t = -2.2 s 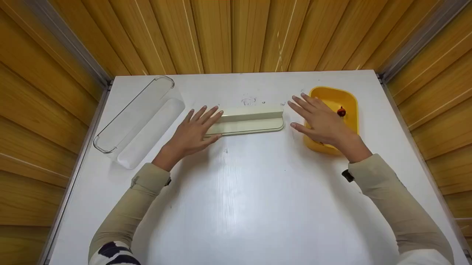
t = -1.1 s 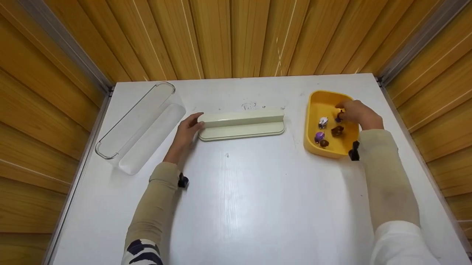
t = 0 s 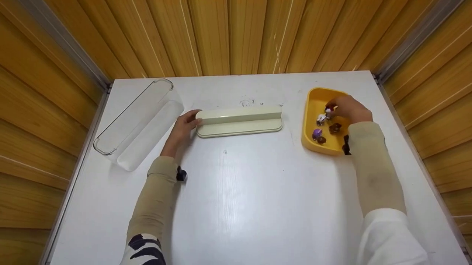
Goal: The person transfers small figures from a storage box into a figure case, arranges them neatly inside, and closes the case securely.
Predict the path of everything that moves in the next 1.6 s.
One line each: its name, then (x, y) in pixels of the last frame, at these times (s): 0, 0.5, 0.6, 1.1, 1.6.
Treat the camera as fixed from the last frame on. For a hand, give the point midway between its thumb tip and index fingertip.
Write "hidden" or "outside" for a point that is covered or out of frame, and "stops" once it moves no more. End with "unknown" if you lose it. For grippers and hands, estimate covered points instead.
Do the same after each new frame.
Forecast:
red-haired mini figure: (329, 112) (330, 112) (330, 112) (332, 104) (322, 100)
right hand: (331, 114) (332, 114) (332, 115) (332, 108) (321, 106)

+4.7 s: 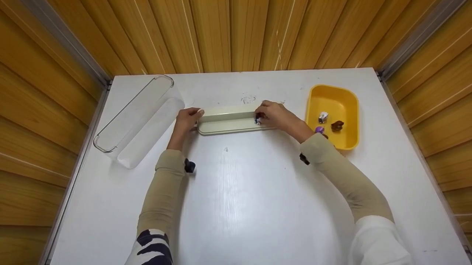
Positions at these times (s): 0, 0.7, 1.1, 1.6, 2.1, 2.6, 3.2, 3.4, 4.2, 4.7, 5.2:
white mini figure: (323, 117) (323, 117) (323, 117) (323, 117) (321, 118) (322, 117) (323, 117) (325, 116) (320, 112) (315, 112) (308, 109)
right hand: (261, 119) (308, 105) (327, 112) (327, 117) (324, 120) (325, 121) (326, 120) (327, 119) (322, 116) (318, 116) (311, 113)

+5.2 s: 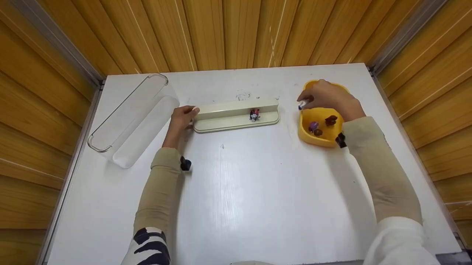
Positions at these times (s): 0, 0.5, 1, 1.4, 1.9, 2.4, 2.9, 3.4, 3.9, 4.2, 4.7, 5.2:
white mini figure: (302, 105) (291, 106) (277, 110) (270, 113) stops
dark brown mini figure: (330, 120) (330, 120) (330, 120) (330, 120) (330, 120) (330, 120) (330, 120) (330, 120) (330, 121) (330, 120) (329, 116) (326, 108)
right hand: (305, 109) (293, 110) (280, 114) (272, 115) (269, 114) (269, 114) (274, 110) (325, 111) (333, 117) (333, 119) (332, 114) (330, 109)

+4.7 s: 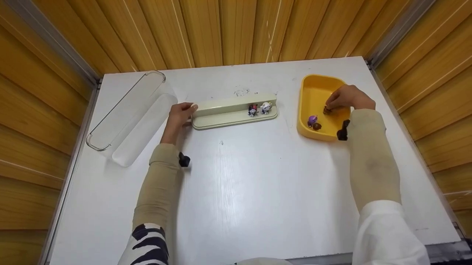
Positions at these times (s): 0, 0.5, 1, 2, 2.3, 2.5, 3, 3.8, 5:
dark brown mini figure: (327, 110) (324, 102) (324, 102) (315, 94) (303, 95) (292, 96) (268, 106) (248, 112) (240, 115)
right hand: (331, 108) (328, 103) (329, 102) (319, 95) (308, 97) (297, 99) (273, 108) (250, 115) (246, 115)

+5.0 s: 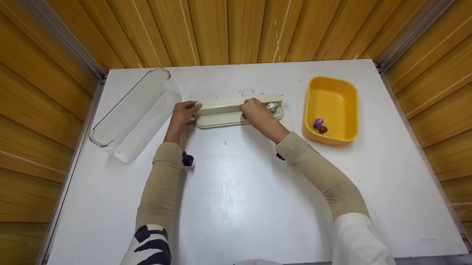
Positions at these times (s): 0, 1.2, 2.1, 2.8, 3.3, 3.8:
purple mini figure: (318, 124) (318, 124) (316, 123) (317, 123) (317, 123) (319, 109)
right hand: (250, 115) (319, 109) (319, 124) (319, 124) (320, 124) (324, 112)

